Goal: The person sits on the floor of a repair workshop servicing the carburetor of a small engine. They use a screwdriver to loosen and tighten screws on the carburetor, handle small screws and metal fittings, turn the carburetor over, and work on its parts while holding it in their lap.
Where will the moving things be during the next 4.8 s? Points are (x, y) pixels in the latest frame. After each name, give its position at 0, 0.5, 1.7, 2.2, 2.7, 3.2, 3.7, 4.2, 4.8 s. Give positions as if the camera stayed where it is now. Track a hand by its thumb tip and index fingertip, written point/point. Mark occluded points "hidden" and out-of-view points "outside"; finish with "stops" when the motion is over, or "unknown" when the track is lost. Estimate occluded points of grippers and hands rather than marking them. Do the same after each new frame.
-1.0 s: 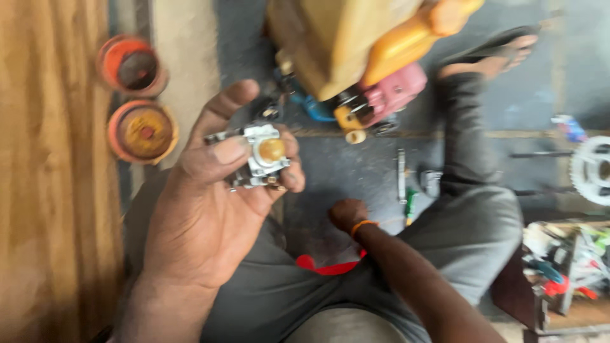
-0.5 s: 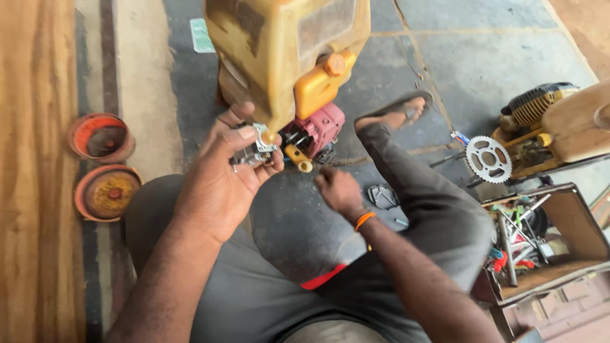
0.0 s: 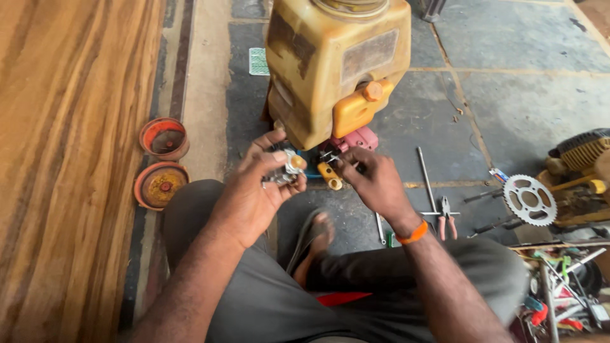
small metal carburetor with amber primer bulb: (287, 166) (306, 226) (317, 225) (300, 234) (300, 231) (311, 227) (314, 232) stops
small silver screw: (335, 158) (335, 216) hidden hidden hidden hidden hidden hidden hidden
left hand: (280, 158)/(283, 136) (305, 226)/(308, 184) (314, 223)/(326, 203) (297, 224)/(308, 210) (296, 220)/(310, 206) (311, 215)/(318, 207) (316, 220)/(321, 213) stops
right hand: (343, 163)/(345, 170) (349, 214)/(354, 240) (330, 219)/(338, 231) (311, 266)/(330, 268) (295, 275)/(311, 269) (347, 202)/(348, 203) (352, 222)/(351, 218) (346, 222)/(346, 218) (344, 225)/(346, 224)

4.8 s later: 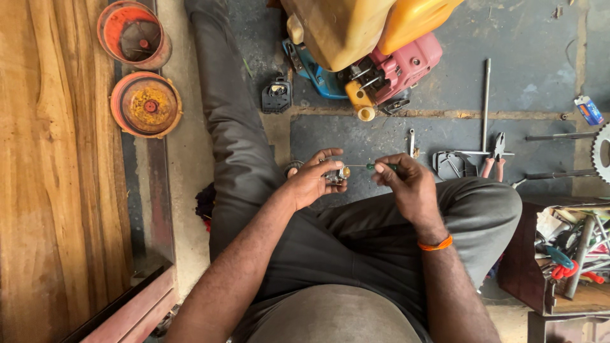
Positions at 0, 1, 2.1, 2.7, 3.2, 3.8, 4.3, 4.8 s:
small green-handled screwdriver: (374, 167) (376, 170) (372, 172) (373, 176) (368, 179) (367, 185) (353, 188) (352, 190)
left hand: (343, 161)/(346, 149) (347, 161)/(347, 150) (346, 162)/(347, 152) (345, 161)/(348, 155) (345, 164)/(347, 155) (348, 160)/(347, 160) (344, 161)/(341, 164) (344, 165)/(342, 166)
right hand: (377, 168)/(379, 165) (373, 170)/(378, 171) (370, 174)/(377, 169) (369, 175)/(374, 174) (366, 177)/(368, 181) (359, 187)/(361, 177) (351, 185)/(351, 190) (349, 189)/(348, 193)

